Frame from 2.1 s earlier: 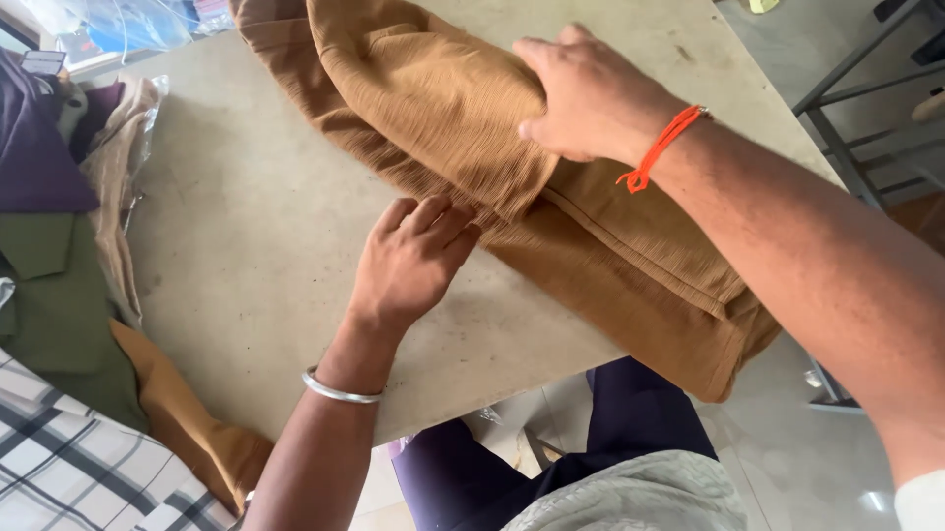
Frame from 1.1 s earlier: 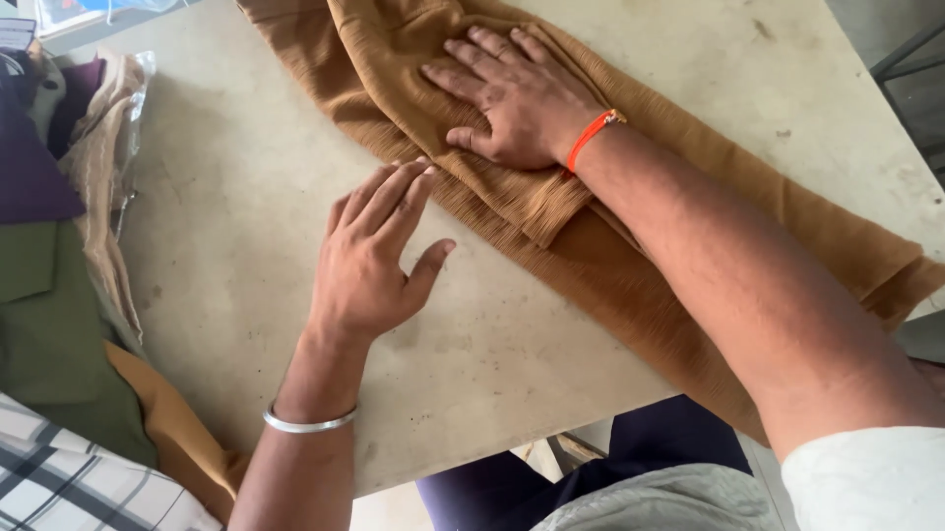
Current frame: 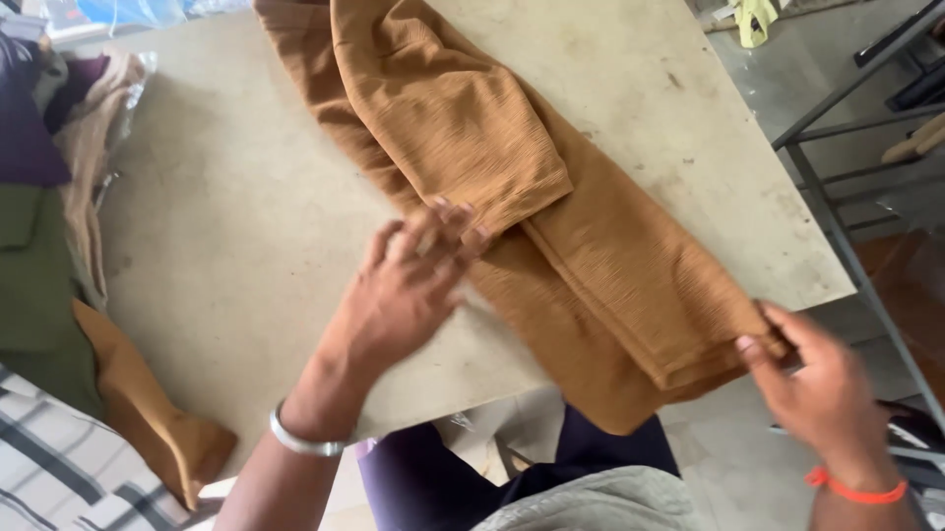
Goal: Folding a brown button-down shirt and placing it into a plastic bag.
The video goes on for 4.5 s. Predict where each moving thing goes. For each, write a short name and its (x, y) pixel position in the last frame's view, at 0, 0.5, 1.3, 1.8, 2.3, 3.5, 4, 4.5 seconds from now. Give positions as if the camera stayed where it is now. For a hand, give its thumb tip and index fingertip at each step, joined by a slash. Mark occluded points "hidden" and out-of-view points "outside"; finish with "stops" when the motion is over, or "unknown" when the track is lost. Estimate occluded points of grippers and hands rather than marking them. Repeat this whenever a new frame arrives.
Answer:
brown button-down shirt: (517, 207) (506, 223) (489, 251) (484, 291) (497, 306) (469, 213) (477, 217) (484, 229)
left hand: (471, 312)/(487, 232) (541, 422)/(569, 383) (486, 461)/(509, 438) (488, 526)/(499, 503) (440, 368)/(451, 336) (357, 194)/(323, 158) (473, 207)/(472, 158) (475, 201)/(469, 160)
right hand: (741, 340)/(757, 302) (705, 419)/(722, 339) (705, 456)/(661, 399) outside/(696, 494) (711, 284)/(676, 272) (517, 148)/(513, 89) (475, 235)/(464, 168) (524, 315)/(483, 166)

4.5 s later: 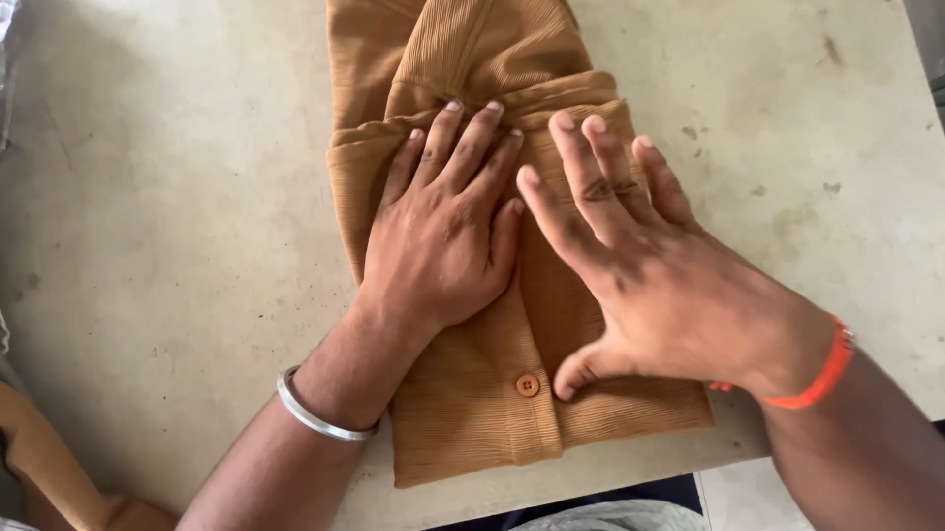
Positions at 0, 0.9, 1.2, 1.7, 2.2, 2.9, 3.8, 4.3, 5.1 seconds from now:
left hand: (511, 203)/(509, 133) (484, 182)/(480, 89) (479, 186)/(462, 93) (487, 204)/(466, 112) (487, 194)/(446, 53) (472, 226)/(401, 63) (436, 247)/(409, 100) (421, 209)/(337, 9) (440, 195)/(409, 53)
right hand: (564, 411)/(540, 183) (519, 220)/(522, 128) (520, 221)/(523, 129) (535, 232)/(538, 163) (549, 217)/(549, 69) (547, 225)/(541, 74) (564, 223)/(559, 84) (558, 214)/(563, 59) (547, 271)/(552, 172)

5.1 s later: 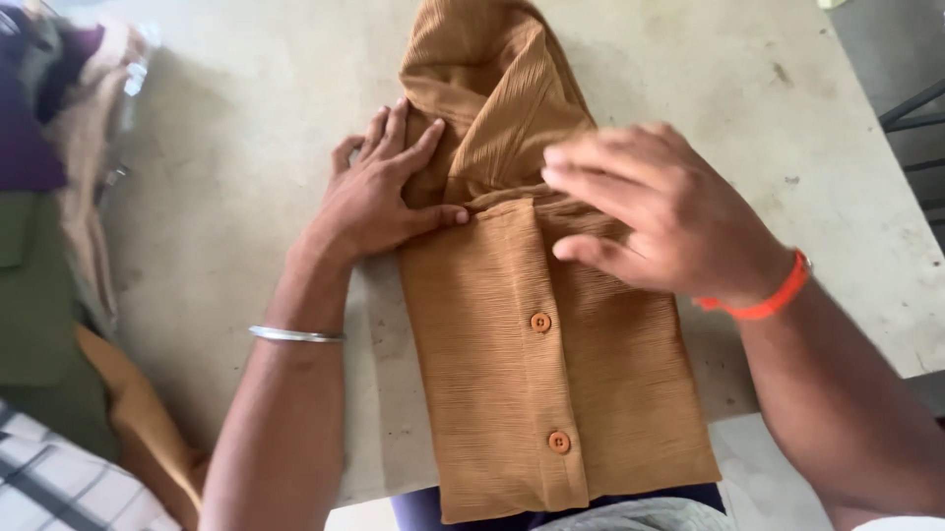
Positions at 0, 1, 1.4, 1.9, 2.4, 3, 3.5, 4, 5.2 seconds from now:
brown button-down shirt: (534, 273) (581, 378) (570, 235) (487, 220) (496, 230) (524, 202) (663, 130) (746, 131) (631, 304)
left hand: (469, 228)/(437, 124) (373, 100)/(376, 74) (361, 103)/(374, 82) (337, 88)/(361, 76) (348, 97)/(364, 76) (359, 103)/(373, 80) (363, 98)/(376, 75) (355, 99)/(368, 76) (517, 227)/(504, 195)
right hand: (561, 269)/(557, 194) outside/(633, 522) (606, 153)/(532, 88) (422, 237)/(419, 113) (486, 326)/(466, 182) (576, 279)/(537, 219) (802, 0)/outside (874, 130)/(845, 145) (705, 251)/(711, 229)

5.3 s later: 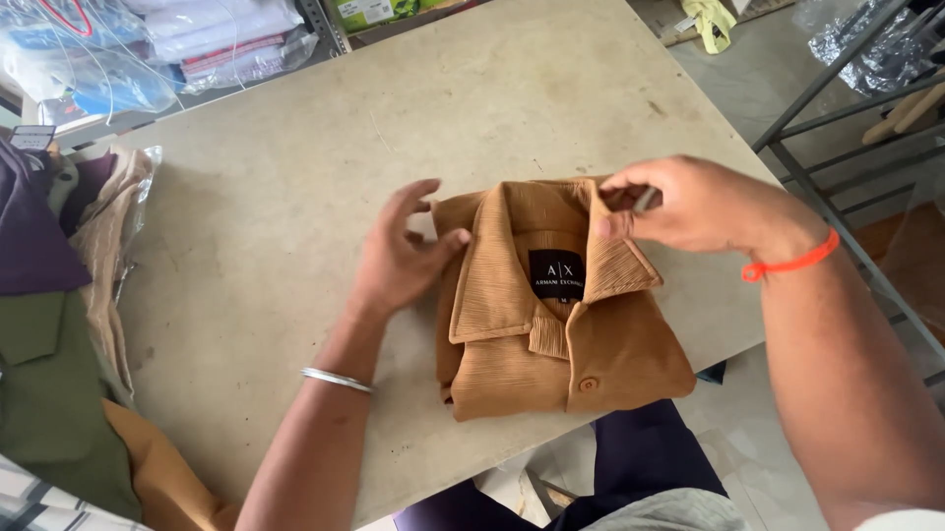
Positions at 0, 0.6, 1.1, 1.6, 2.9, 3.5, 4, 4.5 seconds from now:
brown button-down shirt: (558, 302) (544, 308) (541, 300) (536, 298) (518, 295) (513, 283) stops
left hand: (462, 235)/(436, 189) (441, 263)/(441, 223) (474, 278)/(460, 240) (430, 227)/(430, 248) (505, 308)/(493, 246) (434, 283)/(432, 205) (247, 302)/(261, 281) outside/(313, 524)
right hand: (597, 232)/(595, 203) (596, 217)/(550, 171) (577, 213)/(537, 161) (528, 185)/(526, 155) (474, 250)/(460, 201) (566, 146)/(544, 93) (552, 108)/(554, 107) (555, 132)/(554, 124)

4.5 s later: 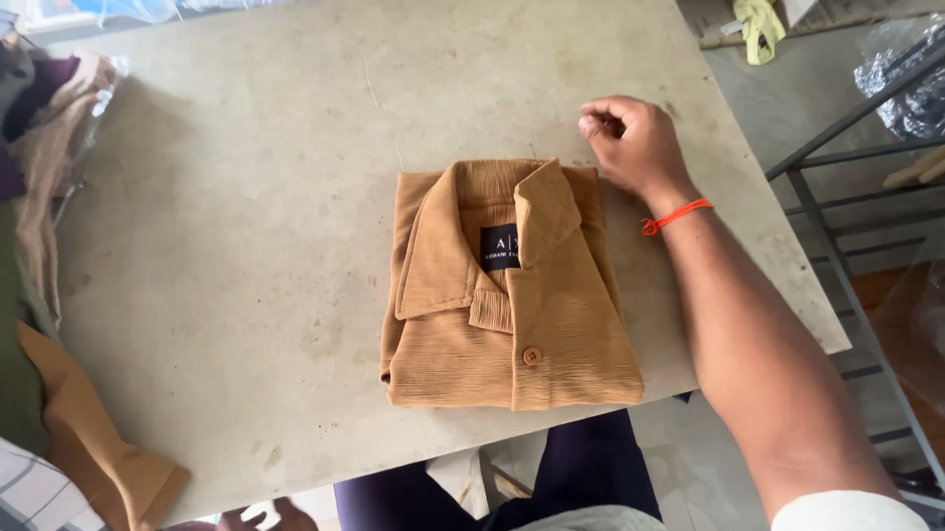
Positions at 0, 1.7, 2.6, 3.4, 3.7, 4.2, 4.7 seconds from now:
brown button-down shirt: (506, 288) (506, 288) (506, 288) (557, 214) (615, 142) (603, 153) (584, 133)
clear plastic bag: hidden (251, 401) (378, 72) (300, 198) (332, 199) (291, 148) (277, 176)
left hand: (311, 496)/(267, 477) (103, 523)/(95, 498) (279, 169)/(269, 134) (138, 231)/(162, 219) (195, 199)/(194, 172) (301, 215)/(339, 193) (316, 257)/(354, 169)
right hand: (585, 122)/(585, 113) (621, 70)/(590, 93) (597, 82)/(571, 93) (612, 125)/(619, 122) (688, 93)/(695, 104) (679, 103)/(692, 111) (671, 91)/(693, 89)

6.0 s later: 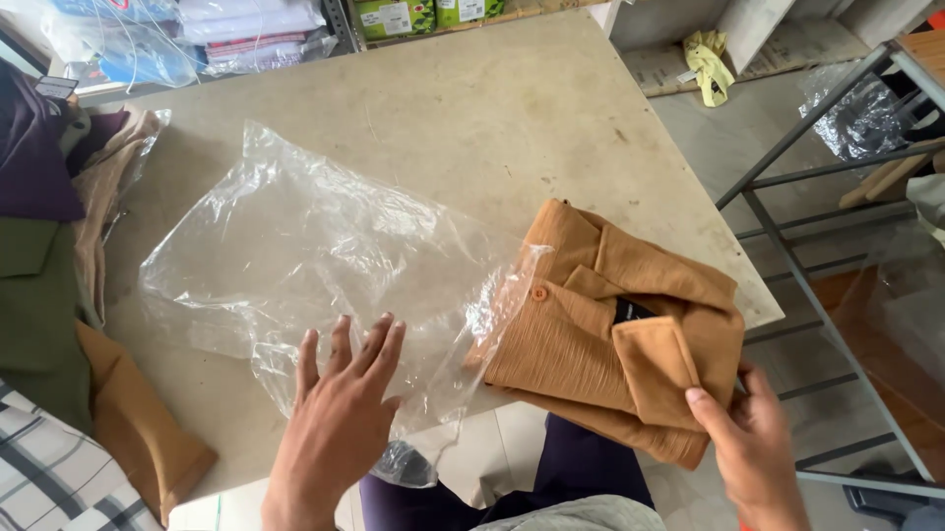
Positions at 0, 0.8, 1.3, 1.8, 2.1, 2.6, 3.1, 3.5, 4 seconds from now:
brown button-down shirt: (608, 327) (596, 339) (592, 386) (581, 391) (574, 376) (578, 367) (566, 345) (549, 363) (502, 351)
clear plastic bag: (347, 280) (312, 305) (339, 286) (344, 279) (347, 279) (351, 279) (373, 229) (366, 235) (286, 193)
left hand: (397, 403)/(399, 320) (469, 436)/(434, 357) (423, 420)/(441, 365) (445, 394)/(463, 341) (456, 414)/(472, 358) (460, 441)/(474, 371) (416, 405)/(422, 361) (420, 401)/(421, 355) (388, 415)/(393, 372)
right hand: (697, 390)/(707, 357) (695, 385)/(668, 364) (658, 463)/(654, 435) (663, 442)/(658, 393) (645, 423)/(637, 398) (649, 388)/(635, 375) (646, 390)/(622, 372) (601, 429)/(594, 402) (540, 423)/(544, 389)

